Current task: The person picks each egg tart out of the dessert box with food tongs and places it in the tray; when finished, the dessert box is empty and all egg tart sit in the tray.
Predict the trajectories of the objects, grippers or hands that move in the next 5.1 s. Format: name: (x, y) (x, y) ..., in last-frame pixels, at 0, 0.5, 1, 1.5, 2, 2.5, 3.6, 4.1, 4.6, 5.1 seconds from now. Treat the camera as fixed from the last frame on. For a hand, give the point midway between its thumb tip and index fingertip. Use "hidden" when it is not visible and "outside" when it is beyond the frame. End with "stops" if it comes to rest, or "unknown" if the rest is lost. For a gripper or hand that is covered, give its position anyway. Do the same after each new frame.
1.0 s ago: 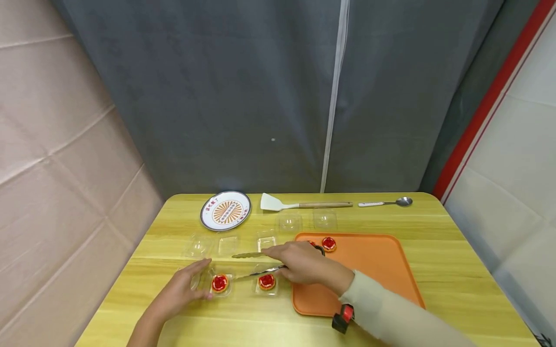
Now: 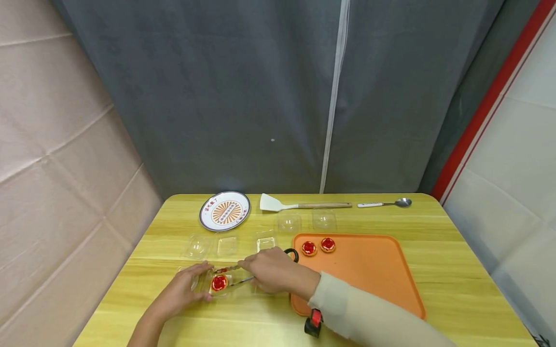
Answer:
metal food tongs: (248, 272) (247, 270) (245, 270) (245, 270) (246, 269) (248, 264) (302, 250) (319, 250) (314, 241) (307, 241)
egg tart with red topping: (220, 283) (220, 283) (218, 284) (217, 284) (218, 281) (219, 276) (267, 251) (275, 242) stops
right hand: (243, 276) (244, 275) (243, 275) (243, 275) (242, 275) (243, 271) (294, 255) (310, 254) (303, 244) (298, 243)

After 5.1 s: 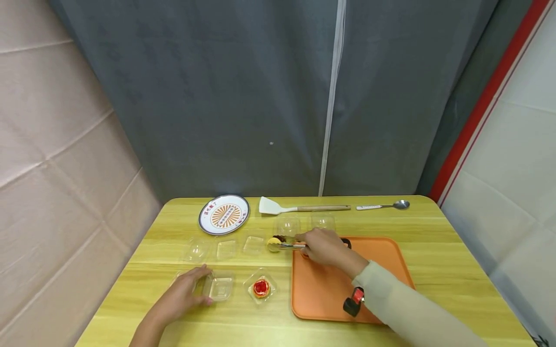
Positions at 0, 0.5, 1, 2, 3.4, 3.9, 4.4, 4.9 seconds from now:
metal food tongs: (306, 244) (308, 243) (306, 246) (315, 253) (350, 282) (352, 287) (350, 282) (331, 281)
egg tart with red topping: (274, 245) (274, 247) (275, 247) (289, 249) (324, 278) stops
right hand: (297, 245) (299, 246) (298, 249) (306, 255) (341, 285) (343, 288) (336, 281) (319, 284)

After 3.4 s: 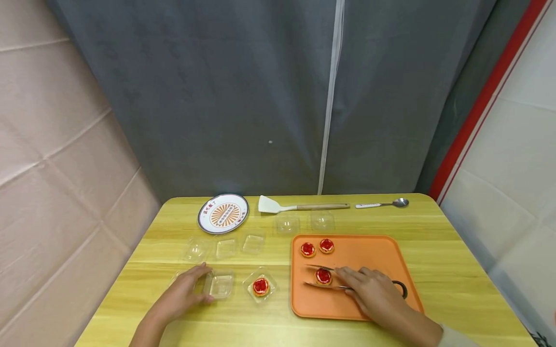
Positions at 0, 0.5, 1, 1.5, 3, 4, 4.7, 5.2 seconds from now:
metal food tongs: (349, 280) (351, 286) (350, 280) (331, 280) (300, 277) (296, 278) stops
right hand: (340, 283) (342, 286) (335, 279) (318, 283) (290, 282) (286, 284) stops

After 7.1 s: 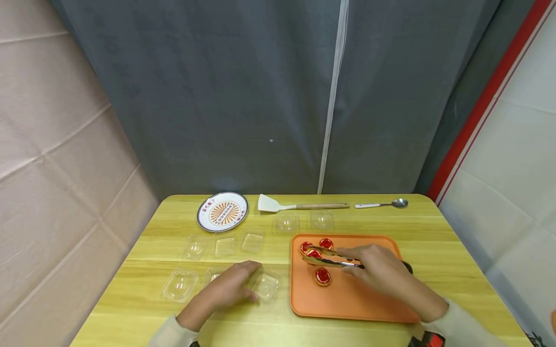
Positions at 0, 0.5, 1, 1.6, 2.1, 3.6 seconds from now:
metal food tongs: (349, 260) (381, 266) (389, 273) (390, 273) (392, 270) (435, 270)
egg tart with red topping: (314, 256) (344, 257) (352, 264) stops
right hand: (338, 264) (371, 268) (378, 276) (379, 277) (380, 273) (439, 263)

